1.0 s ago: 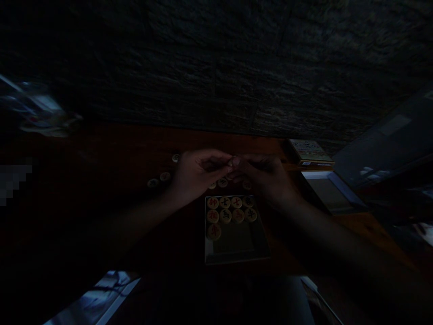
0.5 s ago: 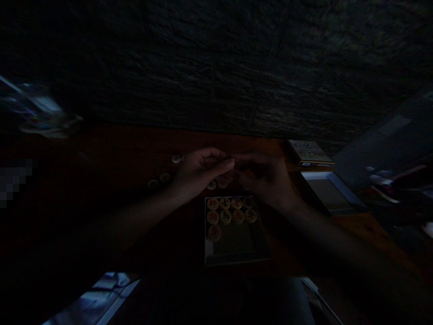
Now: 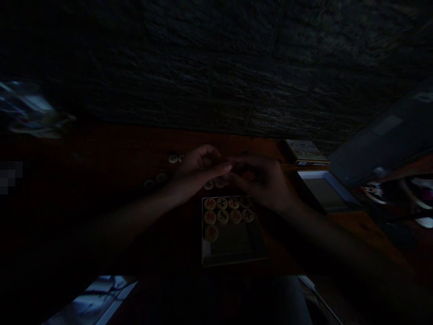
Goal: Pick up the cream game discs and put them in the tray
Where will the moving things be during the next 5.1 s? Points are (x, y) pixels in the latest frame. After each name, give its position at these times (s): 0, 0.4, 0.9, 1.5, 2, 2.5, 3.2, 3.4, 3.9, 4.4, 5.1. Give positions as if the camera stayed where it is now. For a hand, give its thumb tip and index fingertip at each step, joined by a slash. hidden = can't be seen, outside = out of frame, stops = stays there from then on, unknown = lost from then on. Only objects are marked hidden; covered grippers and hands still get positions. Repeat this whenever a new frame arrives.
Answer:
left hand: (233, 165)/(221, 159) (234, 165)/(220, 158) (235, 168)/(221, 160) (235, 168)/(221, 162) (236, 170)/(222, 163) (233, 171)/(222, 159) (233, 168)/(230, 156) (232, 166)/(231, 159) (235, 176)/(233, 159) (233, 169)/(232, 162) (233, 168)/(231, 156)
right hand: (226, 178)/(222, 162) (225, 179)/(221, 164) (227, 178)/(223, 158) (227, 178)/(222, 163) (228, 178)/(223, 165) (231, 174)/(227, 160) (228, 167)/(227, 162) (229, 169)/(228, 164) stops

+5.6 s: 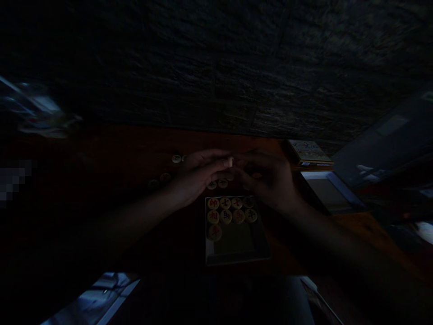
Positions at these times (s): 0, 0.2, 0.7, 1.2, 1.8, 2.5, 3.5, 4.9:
cream game disc with dark character: (231, 162) (233, 162) (235, 165) (232, 161) (234, 167) hidden hidden (229, 232)
left hand: (234, 161)/(236, 156) (234, 160)/(236, 154) (234, 161)/(236, 154) (234, 162)/(231, 157) (218, 148)/(220, 156) (220, 151)/(221, 160) (219, 150)/(220, 161) (168, 111)/(174, 120)
right hand: (234, 171)/(230, 159) (233, 174)/(230, 158) (235, 175)/(231, 161) (239, 171)/(231, 160) (238, 178)/(231, 164) (251, 241)/(223, 236) (250, 244)/(222, 242) (252, 154)/(246, 153)

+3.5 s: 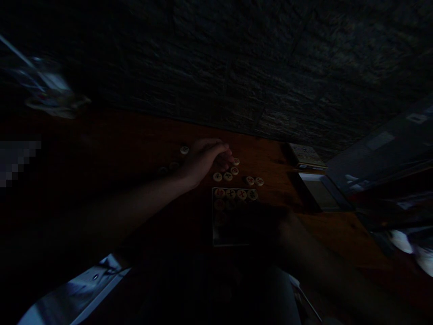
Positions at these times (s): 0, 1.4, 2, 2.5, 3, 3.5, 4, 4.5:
cream game disc with dark character: (185, 150) (185, 150) (185, 150) (185, 151) (187, 137) (236, 146) (247, 152) (241, 151)
left hand: (230, 145)/(230, 154) (184, 103)/(189, 112) (189, 127)/(190, 131) (185, 157)/(194, 147) (193, 144)/(190, 137) (238, 151)/(239, 142) (244, 164)/(251, 152) (243, 148)/(245, 148)
right hand: (251, 232)/(227, 228) (256, 153)/(250, 151) (238, 166)/(233, 166) (243, 160)/(238, 161) (242, 161)/(237, 162) (244, 148)/(235, 149) (237, 153)/(242, 161) (240, 152)/(241, 157)

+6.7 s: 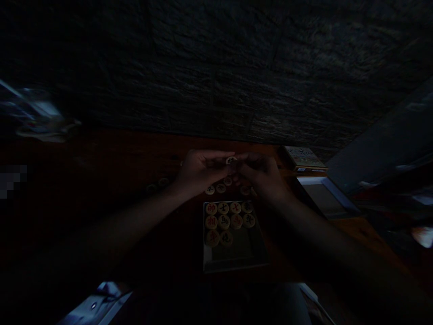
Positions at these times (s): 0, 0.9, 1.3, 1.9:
right hand: (230, 162)/(228, 162) (230, 157)/(233, 171) (231, 160)/(231, 168) (230, 160)/(231, 168)

